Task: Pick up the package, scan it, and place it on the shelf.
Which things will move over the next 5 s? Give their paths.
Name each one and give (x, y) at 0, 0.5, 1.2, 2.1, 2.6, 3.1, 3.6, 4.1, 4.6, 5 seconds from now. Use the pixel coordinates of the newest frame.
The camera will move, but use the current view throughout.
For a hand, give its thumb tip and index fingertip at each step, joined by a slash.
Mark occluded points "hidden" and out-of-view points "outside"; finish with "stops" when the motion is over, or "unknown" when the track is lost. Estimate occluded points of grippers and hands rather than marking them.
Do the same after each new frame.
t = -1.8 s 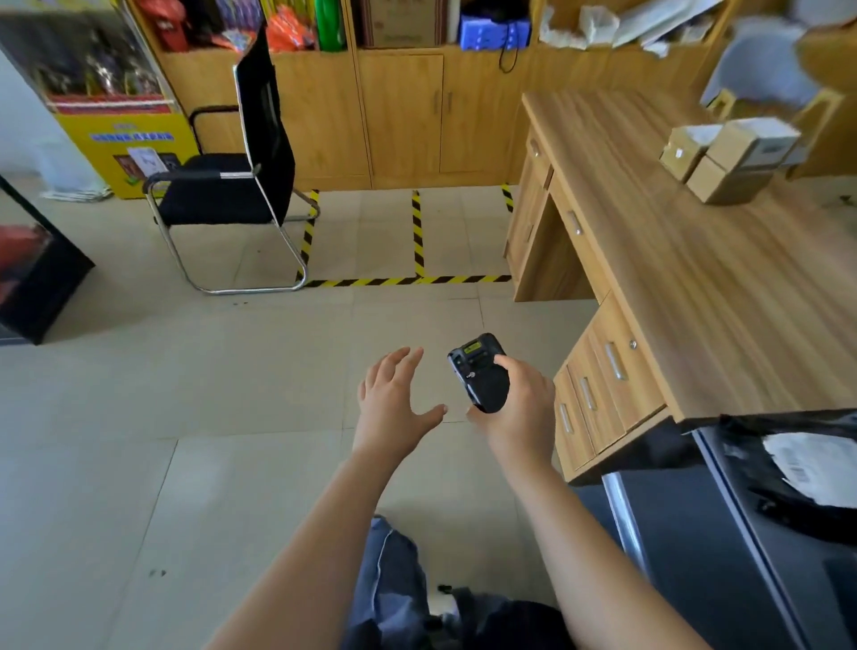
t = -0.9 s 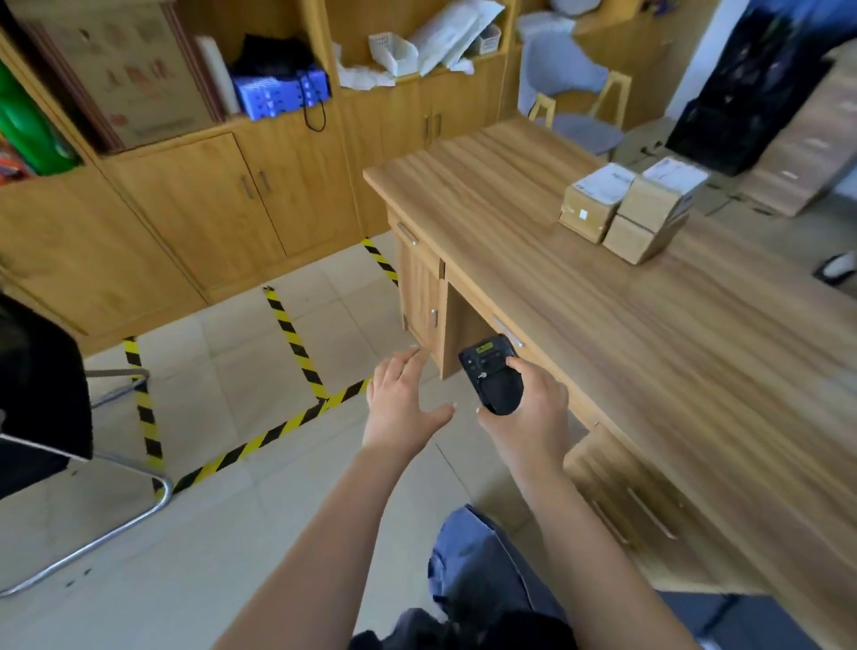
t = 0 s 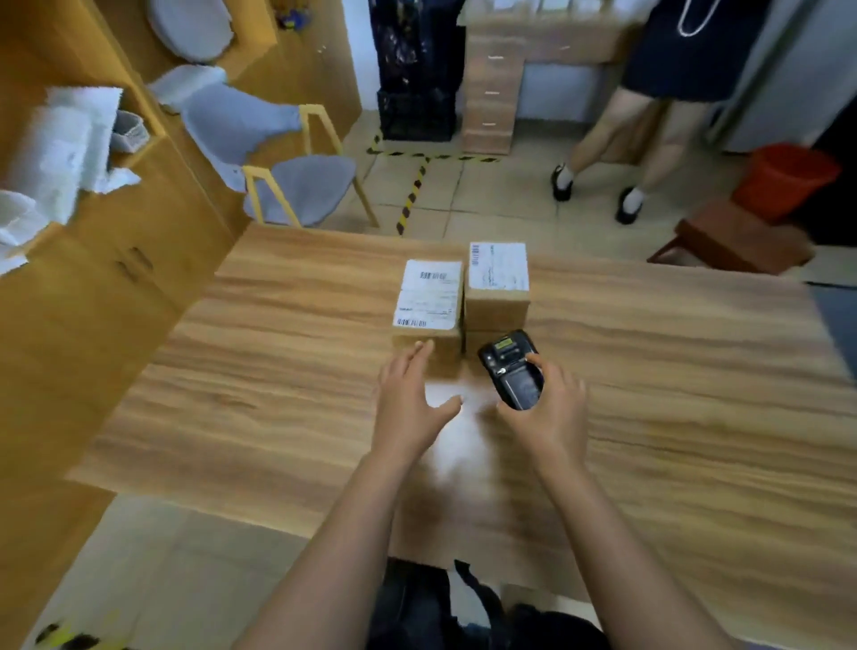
black handheld barcode scanner: (512, 369) (576, 342) (604, 336) (560, 284) (555, 291) (543, 305) (564, 352) (736, 549) outside outside
small cardboard box with white label: (497, 284) (497, 284) (499, 277) (484, 272) (483, 274) (489, 280) (529, 308) (674, 456) outside outside
left hand: (461, 397)/(429, 344) (519, 310)/(474, 265) (529, 307)/(476, 259) (465, 322)/(469, 236) (461, 327)/(468, 245) (446, 317)/(477, 245) (473, 335)/(518, 274) (608, 510)/(660, 409) outside outside
right hand: (503, 407)/(527, 361) (552, 374)/(597, 338) (583, 374)/(626, 332) (563, 329)/(571, 258) (554, 332)/(572, 270) (530, 336)/(567, 288) (539, 379)/(593, 335) (707, 605)/(772, 554) outside outside

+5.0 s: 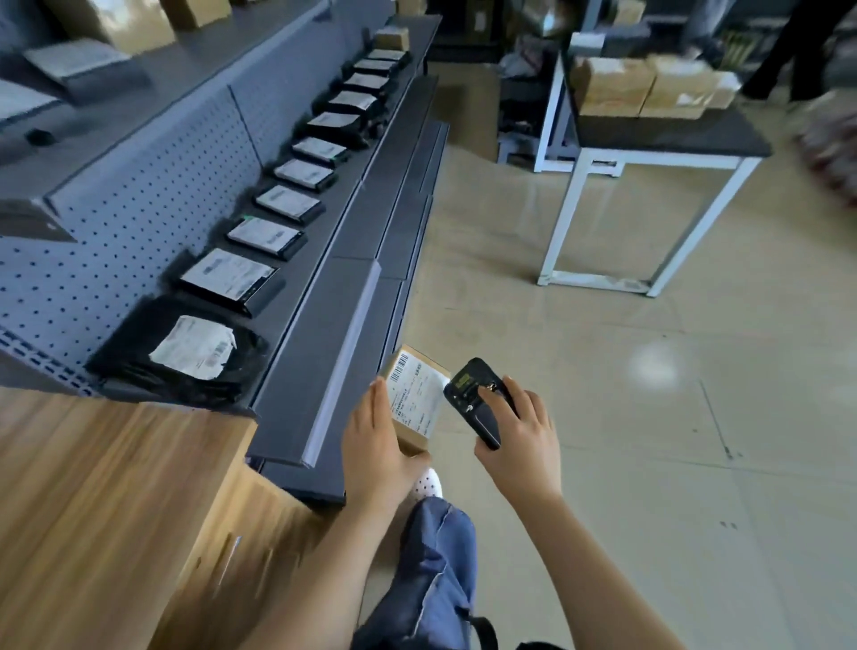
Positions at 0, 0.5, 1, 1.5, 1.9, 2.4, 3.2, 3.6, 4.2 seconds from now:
black handheld barcode scanner: (479, 398) (486, 238) (490, 153) (493, 119) (481, 77) (485, 51) (452, 18) (424, 13) (409, 9)
small cardboard box with white label: (415, 395) (441, 219) (459, 142) (469, 101) (461, 61) (467, 37) (436, 10) (411, 10) (404, 13)
left hand: (430, 456)/(378, 378) (449, 257)/(415, 206) (467, 169)/(438, 130) (477, 122)/(453, 91) (466, 80)/(445, 50) (475, 53)/(454, 29) (448, 22)/(427, 7) (425, 16)/(406, 9) (413, 16)/(397, 13)
right hand: (489, 454)/(483, 400) (493, 272)/(490, 238) (502, 178)/(494, 153) (504, 137)/(496, 119) (489, 94)/(483, 78) (492, 66)/(488, 53) (461, 31)/(454, 19) (434, 24)/(425, 13) (416, 17)/(407, 5)

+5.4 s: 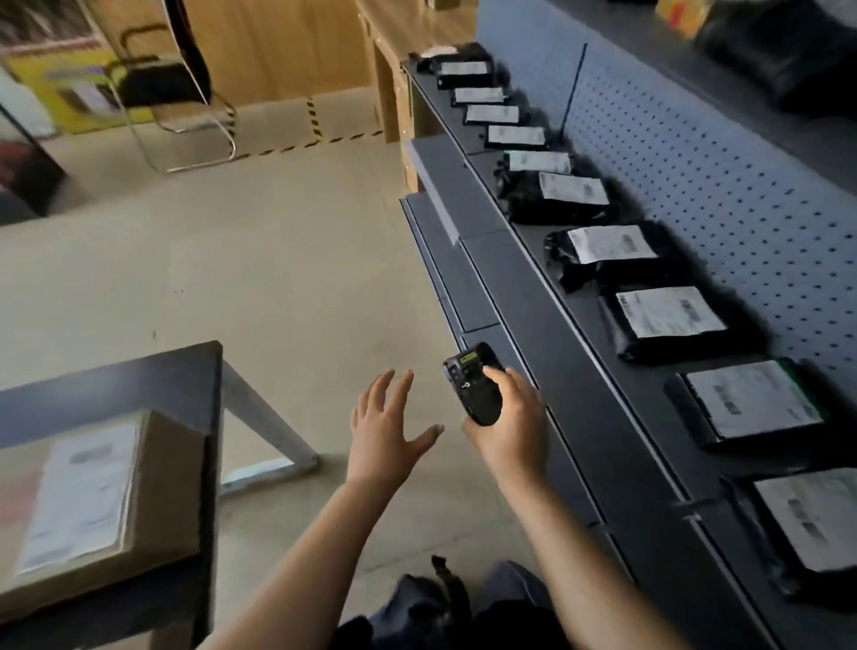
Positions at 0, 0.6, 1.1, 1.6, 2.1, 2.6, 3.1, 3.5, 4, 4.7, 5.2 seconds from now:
black handheld barcode scanner: (477, 382) (364, 219) (331, 168) (291, 90) (306, 36) (326, 26) outside outside outside outside outside
left hand: (439, 421)/(407, 368) (348, 250)/(310, 231) (314, 186)/(285, 174) (270, 100)/(248, 88) (290, 48)/(273, 38) (311, 33)/(300, 25) outside outside outside outside outside
right hand: (471, 420)/(486, 373) (369, 243)/(368, 209) (337, 186)/(334, 160) (292, 107)/(294, 82) (307, 53)/(310, 32) (323, 38)/(329, 20) (345, 2)/outside outside outside outside outside

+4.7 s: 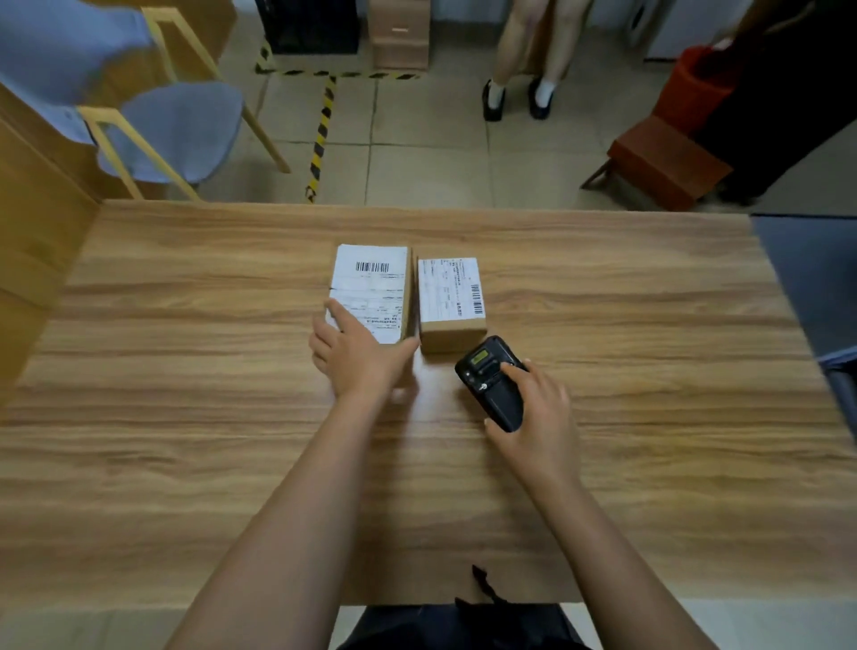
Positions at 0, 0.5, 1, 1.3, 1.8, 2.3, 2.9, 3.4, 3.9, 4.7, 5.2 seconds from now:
black handheld barcode scanner: (493, 381) (485, 365) (531, 443) (571, 493) (630, 581) outside outside outside outside outside outside
larger cardboard box with white label: (370, 298) (361, 349) (350, 422) (388, 441) (504, 473) outside outside outside outside outside outside
left hand: (412, 337)/(325, 300) (364, 444)/(307, 346) (340, 563)/(288, 436) (356, 581)/(336, 452) (429, 576)/(474, 461) outside outside outside outside outside outside
right hand: (489, 425)/(505, 366) (526, 403)/(487, 342) (587, 451)/(520, 400) (614, 502)/(559, 449) outside/(644, 594) outside outside outside outside outside outside

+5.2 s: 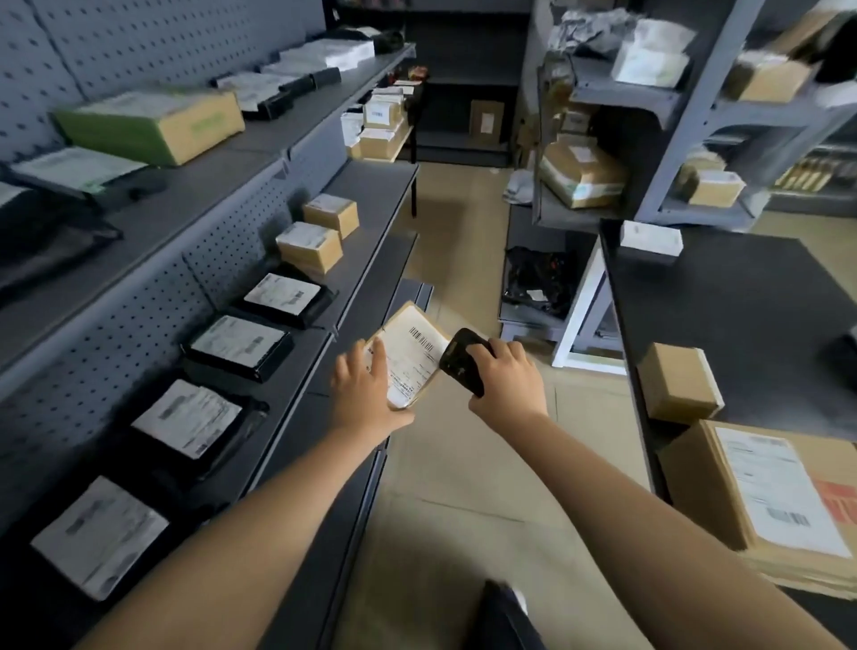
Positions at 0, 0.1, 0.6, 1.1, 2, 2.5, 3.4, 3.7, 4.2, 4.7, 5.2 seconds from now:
black handheld barcode scanner: (466, 360) (466, 333) (485, 215) (450, 167) (398, 147) (383, 164) (357, 178) (355, 234) (381, 382) outside outside
larger cardboard box with white label: (408, 352) (411, 330) (439, 225) (411, 185) (369, 176) (353, 190) (344, 190) (344, 190) hidden hidden hidden
left hand: (417, 408)/(378, 337) (420, 375)/(384, 313) (457, 244)/(423, 204) (430, 195)/(400, 167) (400, 170)/(365, 163) (383, 175)/(356, 175) (379, 194)/(356, 197) (382, 257)/(364, 270) (423, 391)/(422, 434) outside outside
right hand: (479, 394)/(473, 349) (478, 363)/(471, 324) (496, 235)/(488, 209) (459, 182)/(452, 161) (411, 158)/(398, 144) (397, 175)/(380, 160) (373, 189)/(352, 172) (377, 245)/(347, 230) (405, 378)/(367, 380) outside outside

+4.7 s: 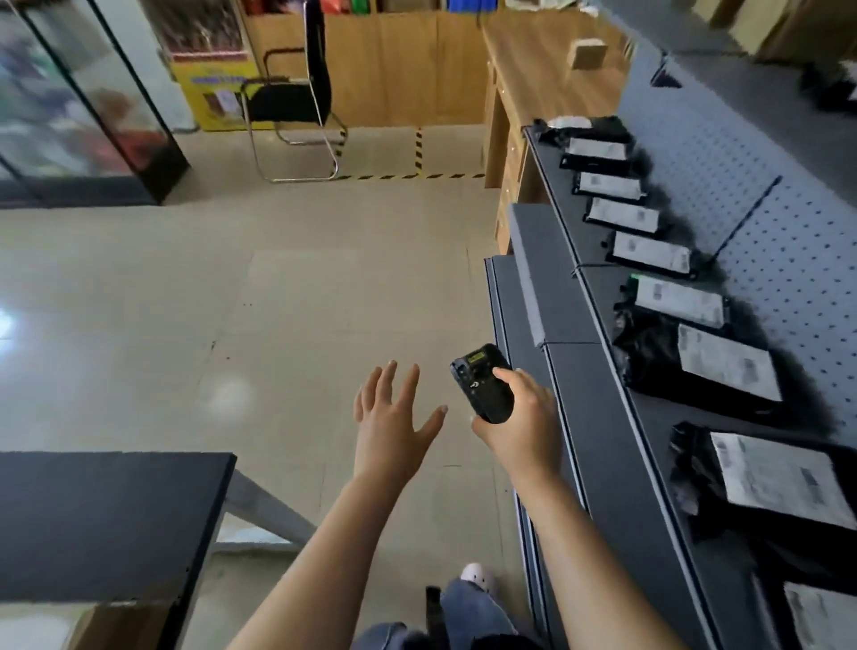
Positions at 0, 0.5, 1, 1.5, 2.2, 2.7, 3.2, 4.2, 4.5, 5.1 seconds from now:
black handheld barcode scanner: (485, 383) (425, 246) (404, 147) (404, 94) (451, 53) (513, 37) (558, 47) (576, 29) (569, 17) (568, 22)
small cardboard box with white label: (587, 54) (587, 54) (587, 54) (587, 54) (587, 54) (587, 54) (587, 54) (592, 38) (590, 27) (580, 19)
left hand: (443, 405)/(413, 363) (402, 264)/(381, 243) (381, 155)/(373, 137) (388, 99)/(378, 87) (435, 57)/(432, 49) (499, 38)/(504, 31) (543, 41)/(550, 36) (573, 43)/(595, 22) (567, 37)/(590, 12) (563, 27)/(578, 6)
right hand: (476, 419)/(493, 372) (422, 270)/(434, 238) (397, 165)/(413, 139) (400, 109)/(410, 89) (444, 65)/(457, 50) (505, 45)/(520, 35) (545, 52)/(563, 46) (565, 33)/(586, 26) (557, 22)/(578, 14) (555, 28)/(575, 21)

